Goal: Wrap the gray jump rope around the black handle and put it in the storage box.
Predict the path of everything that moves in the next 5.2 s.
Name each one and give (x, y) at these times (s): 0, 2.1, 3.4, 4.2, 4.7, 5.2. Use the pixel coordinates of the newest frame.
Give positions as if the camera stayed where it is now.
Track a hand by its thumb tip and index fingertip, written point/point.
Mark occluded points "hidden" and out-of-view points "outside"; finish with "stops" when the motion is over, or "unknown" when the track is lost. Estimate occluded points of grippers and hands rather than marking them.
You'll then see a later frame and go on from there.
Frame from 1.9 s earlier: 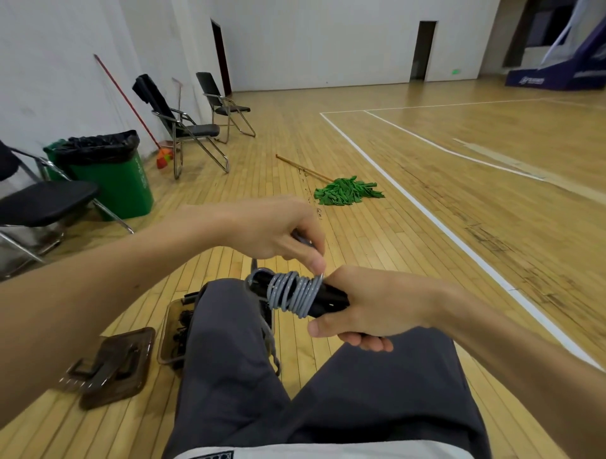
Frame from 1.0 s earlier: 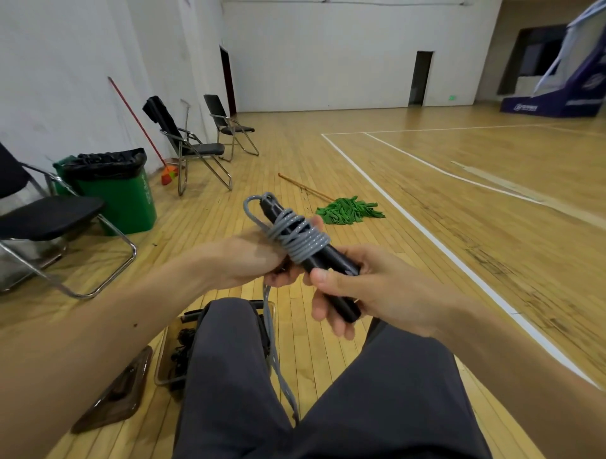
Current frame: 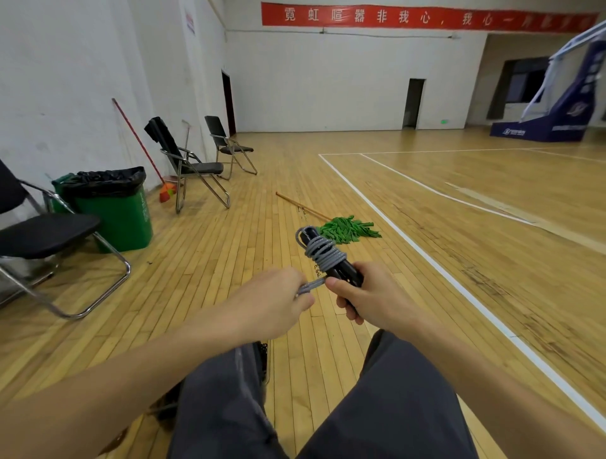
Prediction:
gray jump rope with black handles: (329, 259) (307, 256) (333, 287) (292, 357) (293, 297) (297, 269)
left hand: (317, 293)/(299, 307) (301, 278)/(315, 286) (322, 311)/(306, 316) (332, 308)/(321, 311) unknown
right hand: (326, 280)/(334, 286) (305, 291)/(305, 296) (336, 307)/(345, 312) (311, 388)/(331, 385) (303, 331)/(300, 332) (302, 314)/(303, 309)

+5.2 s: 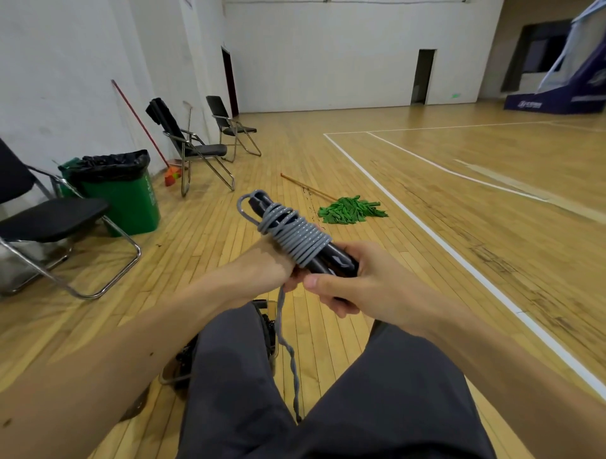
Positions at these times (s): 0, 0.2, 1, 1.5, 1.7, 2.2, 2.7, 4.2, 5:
gray jump rope with black handles: (301, 241) (305, 245) (329, 252) (303, 310) (297, 324) (295, 287) (308, 232) (301, 320) (297, 300)
left hand: (305, 255)/(310, 264) (311, 258)/(326, 275) (322, 284)/(303, 299) (334, 284)/(321, 282) (339, 293)/(316, 281) (336, 253)/(318, 276) (308, 249)/(318, 263) (335, 305)/(325, 303) (348, 283)/(324, 303)
right hand: (306, 283)/(307, 279) (310, 283)/(314, 280) (331, 278)/(345, 285) (319, 343)/(336, 342) (320, 356)/(337, 349) (315, 338)/(328, 325) (311, 274)/(311, 275) (323, 352)/(322, 336) (308, 332)/(327, 335)

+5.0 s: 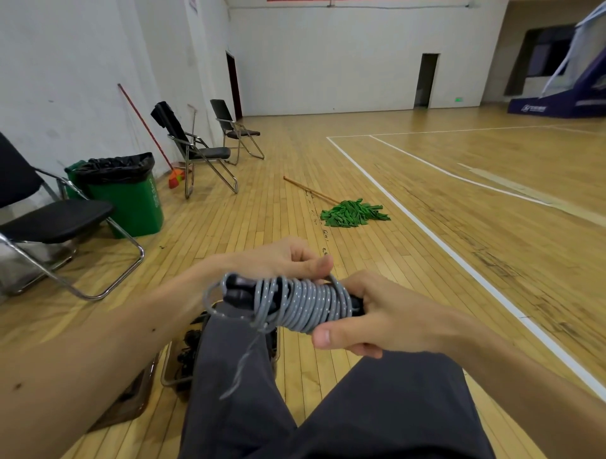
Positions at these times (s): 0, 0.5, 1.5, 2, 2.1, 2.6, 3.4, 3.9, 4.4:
gray jump rope with black handles: (298, 303) (320, 253) (332, 260) (304, 328) (296, 346) (311, 279) (286, 263) (227, 304) (201, 325)
left hand: (349, 286)/(325, 305) (320, 263)/(323, 283) (340, 294)/(314, 301) (333, 323)/(302, 295) (336, 329)/(294, 290) (297, 273)/(302, 283) (280, 259)/(281, 266) (232, 304)/(227, 316) (201, 325)/(198, 333)
right hand: (309, 334)/(328, 338) (319, 276)/(335, 290) (325, 267)/(347, 295) (317, 282)/(342, 347) (298, 347)/(339, 358) (318, 293)/(312, 320) (280, 258)/(285, 287) (231, 303)/(235, 327) (203, 335)/(205, 332)

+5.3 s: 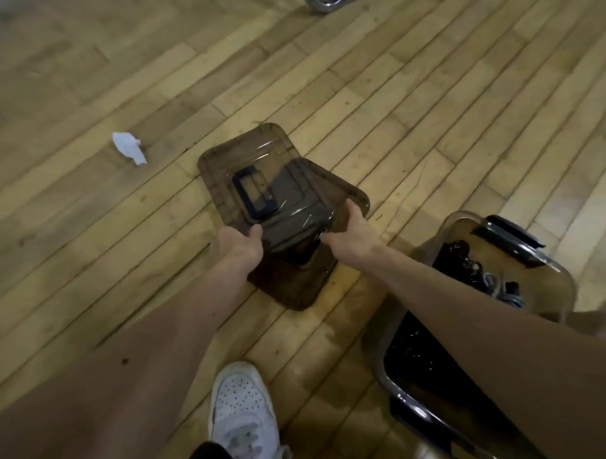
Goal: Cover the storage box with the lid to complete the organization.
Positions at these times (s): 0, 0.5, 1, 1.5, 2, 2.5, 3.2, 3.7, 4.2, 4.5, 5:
translucent brown lid with handle: (265, 187) (356, 164) (484, 331) (459, 334) (444, 327) (449, 326) (468, 313) (479, 324) stops
translucent brown lid with handle: (305, 241) (305, 241) (305, 241) (305, 241) (305, 241) (305, 241) (305, 241) (308, 229) (353, 182) outside outside
left hand: (254, 223)/(233, 232) (306, 220)/(307, 215) (436, 348)/(429, 344) (530, 267)/(523, 194) (494, 273)/(501, 210) (479, 269)/(499, 243) (417, 428)/(440, 417) (277, 233)/(262, 204) (308, 171)/(288, 161) outside outside
right hand: (322, 239)/(347, 198) (403, 159)/(420, 161) (558, 348)/(558, 358) (536, 363)/(592, 291) (524, 343)/(540, 222) (527, 335)/(545, 244) (440, 429)/(438, 398) (305, 274)/(333, 263) (386, 216)/(425, 209) outside outside

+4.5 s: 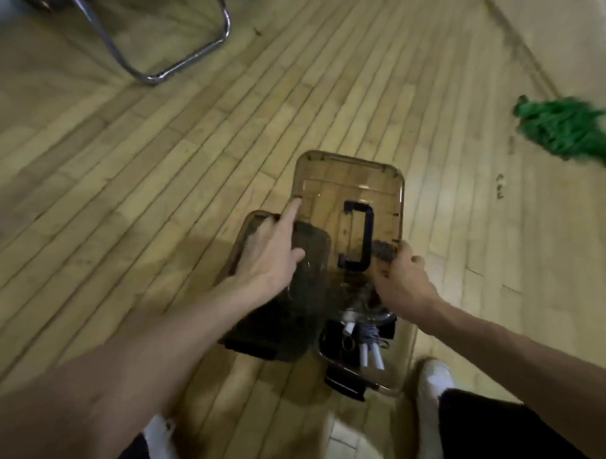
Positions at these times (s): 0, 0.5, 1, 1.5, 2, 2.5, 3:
translucent brown lid with handle: (346, 235) (379, 314) (367, 315) (368, 313) (377, 311) stops
left hand: (303, 247)/(297, 195) (344, 313)/(352, 272) (378, 261)/(390, 224) (382, 262)/(385, 241) (358, 376)/(366, 360) (319, 401)/(343, 366) (348, 371)/(357, 359)
right hand: (369, 265)/(394, 244) (410, 361)/(411, 343) (394, 267)/(412, 237) (389, 271)/(399, 251) (359, 406)/(365, 370) (361, 426)/(367, 375) (364, 384)/(363, 358)

